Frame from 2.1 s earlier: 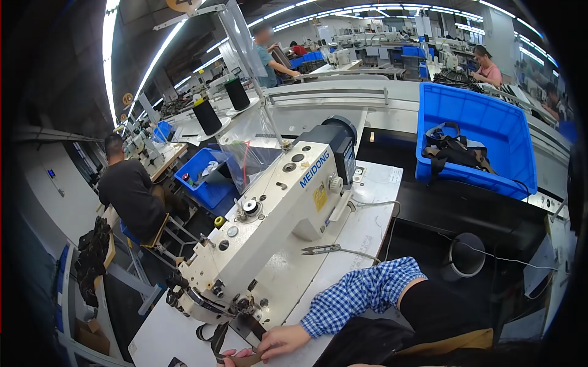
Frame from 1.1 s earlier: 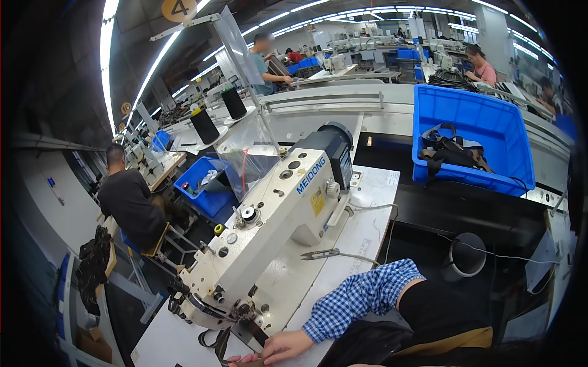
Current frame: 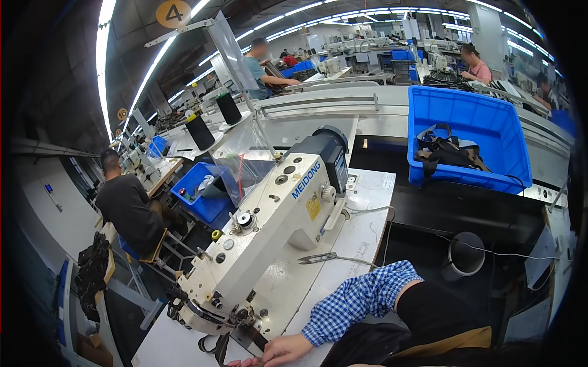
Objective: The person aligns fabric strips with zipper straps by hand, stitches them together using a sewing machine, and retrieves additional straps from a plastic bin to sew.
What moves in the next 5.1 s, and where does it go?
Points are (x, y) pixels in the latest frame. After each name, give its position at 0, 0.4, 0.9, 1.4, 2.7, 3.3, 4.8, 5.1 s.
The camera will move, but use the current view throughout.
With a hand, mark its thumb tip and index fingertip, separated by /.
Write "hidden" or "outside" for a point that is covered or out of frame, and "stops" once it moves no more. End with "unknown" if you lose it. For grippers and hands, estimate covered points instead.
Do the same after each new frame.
olive zipper strap loop with tan fabric strip: (246, 361) (239, 363) (231, 354) (233, 356) (276, 361) (272, 363) (277, 361) (281, 356)
left hand: outside/(241, 360) (229, 365)/(222, 351) (226, 356)/(212, 345) (228, 357)/(211, 346) (255, 351)/(241, 334) (261, 354)/(260, 341) (264, 355)/(258, 340) (273, 349)/(254, 335)
right hand: outside (263, 364)/outside (258, 357)/(254, 355) (259, 356)/(254, 353) (316, 364)/(300, 362) (311, 364)/(296, 362) (317, 366)/(303, 363) (316, 366)/(299, 364)

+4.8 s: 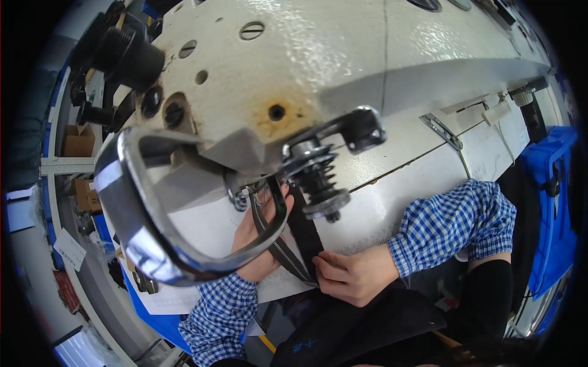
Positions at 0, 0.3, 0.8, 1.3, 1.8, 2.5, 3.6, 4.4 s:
olive zipper strap loop with tan fabric strip: (299, 248) (309, 245) (303, 244) (296, 242) (281, 260) (281, 261) (305, 212) (235, 250)
left hand: (281, 225)/(288, 200) (299, 221)/(286, 187) (285, 198)/(270, 175) (277, 241)/(268, 199) (285, 244)/(300, 228) (292, 248)/(294, 231) (299, 215)/(282, 182) (265, 210)/(270, 184)
right hand: (345, 284)/(331, 271) (346, 286)/(327, 272) (342, 265)/(323, 251) (339, 261)/(323, 247) (335, 278)/(323, 264) (337, 279)/(326, 265) (341, 260)/(323, 242) (321, 219)/(302, 206)

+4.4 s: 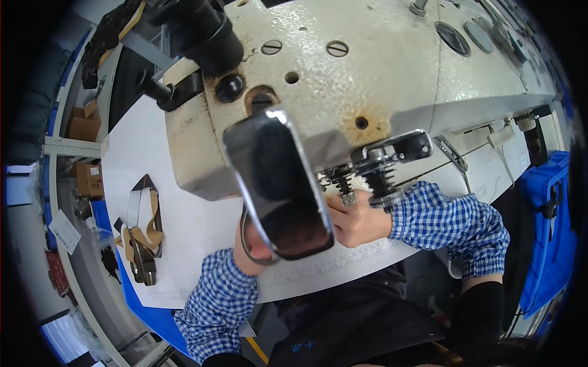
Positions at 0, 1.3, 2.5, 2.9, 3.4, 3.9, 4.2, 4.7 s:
olive zipper strap loop with tan fabric strip: (248, 246) hidden (288, 198) (285, 190) (275, 199) (249, 292) (256, 283) (234, 258)
left hand: (284, 209)/(289, 185) (296, 200)/(295, 184) (265, 166)/(267, 147) (279, 165)/(287, 151) (252, 171)/(253, 161) (222, 297)/(237, 276) (222, 277)/(251, 225) (183, 271)/(189, 194)
right hand: (333, 223)/(317, 208) (334, 230)/(322, 216) (326, 193)/(311, 179) (317, 197)/(307, 183) (317, 213)/(307, 203) (342, 235)/(333, 205) (304, 323)/(277, 298) (305, 269)/(295, 262)

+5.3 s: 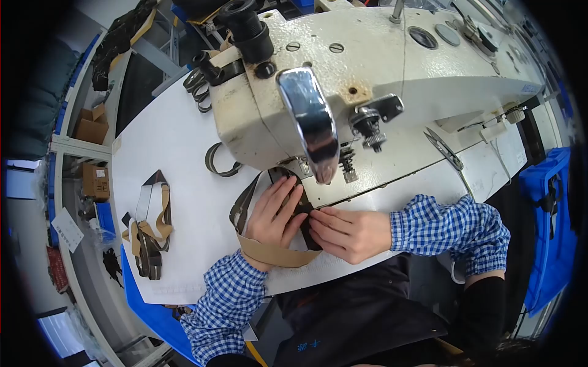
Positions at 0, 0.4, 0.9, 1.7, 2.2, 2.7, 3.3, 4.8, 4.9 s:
olive zipper strap loop with tan fabric strip: (271, 243) (248, 203) (274, 205) (318, 208) (305, 207) hidden hidden (251, 146) (251, 146)
left hand: (297, 213)/(299, 186) (294, 182)/(291, 165) (294, 191)/(292, 172) (315, 207)/(305, 175) (314, 209)/(305, 180) (299, 197)/(299, 182) (288, 178)/(285, 173) (161, 214)/(157, 212) (156, 211)/(156, 208)
right hand: (336, 242)/(323, 228) (336, 201)/(320, 183) (330, 203)/(319, 189) (336, 272)/(321, 266) (343, 256)/(335, 242) (336, 220)/(322, 202) (336, 194)/(322, 178) (332, 216)/(304, 210) (323, 225)/(297, 219)

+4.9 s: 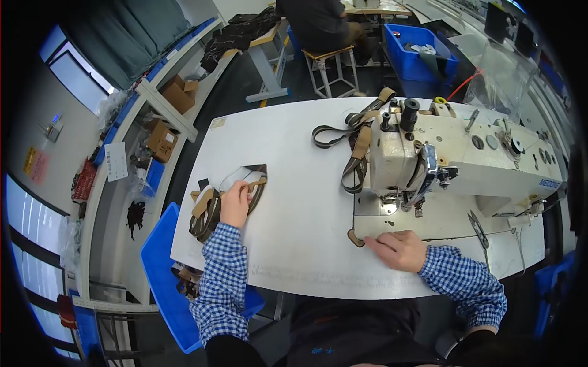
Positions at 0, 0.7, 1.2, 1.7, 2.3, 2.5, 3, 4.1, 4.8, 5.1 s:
olive zipper strap loop with tan fabric strip: (248, 183) (368, 262) (393, 264) (372, 277) (354, 250) (355, 243) (352, 242) (351, 246) (338, 254) (340, 250)
left hand: (248, 188)/(248, 187) (353, 257)/(337, 219) (332, 262)/(348, 240) (276, 286)/(301, 281) (344, 222)/(363, 212) (359, 235)/(355, 198) (362, 243)/(345, 189) (367, 251)/(350, 193) (362, 239)/(374, 222) (365, 233)/(374, 214)
right hand: (381, 250)/(369, 236) (385, 261)/(382, 226) (449, 247)/(460, 221) (428, 274)/(421, 290) (371, 293)/(363, 276) (376, 288)/(367, 282) (381, 294)/(368, 283) (376, 285)/(374, 275) (381, 267)/(376, 250) (384, 271)/(378, 252)

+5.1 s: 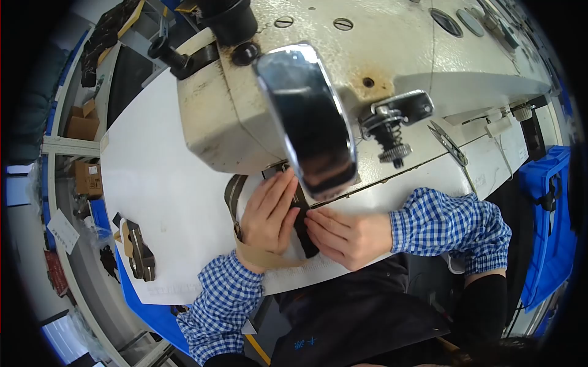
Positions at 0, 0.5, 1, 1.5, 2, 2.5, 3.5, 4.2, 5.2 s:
olive zipper strap loop with tan fabric strip: (266, 248) (314, 218) (230, 202) (233, 191) (234, 187) (234, 188) (314, 264) hidden (313, 229)
left hand: (291, 206)/(292, 179) (276, 184)/(273, 168) (250, 178)/(255, 144) (195, 192)/(180, 147) (217, 183)/(184, 143) (216, 183)/(183, 142) (315, 218)/(307, 173) (293, 196)/(293, 174) (291, 201)/(291, 174)
right hand: (337, 245)/(318, 227) (331, 195)/(319, 179) (333, 192)/(319, 176) (297, 217)/(291, 201) (298, 217)/(296, 203) (297, 213)/(293, 203) (347, 272)/(334, 256) (344, 229)/(329, 215) (346, 257)/(331, 240)

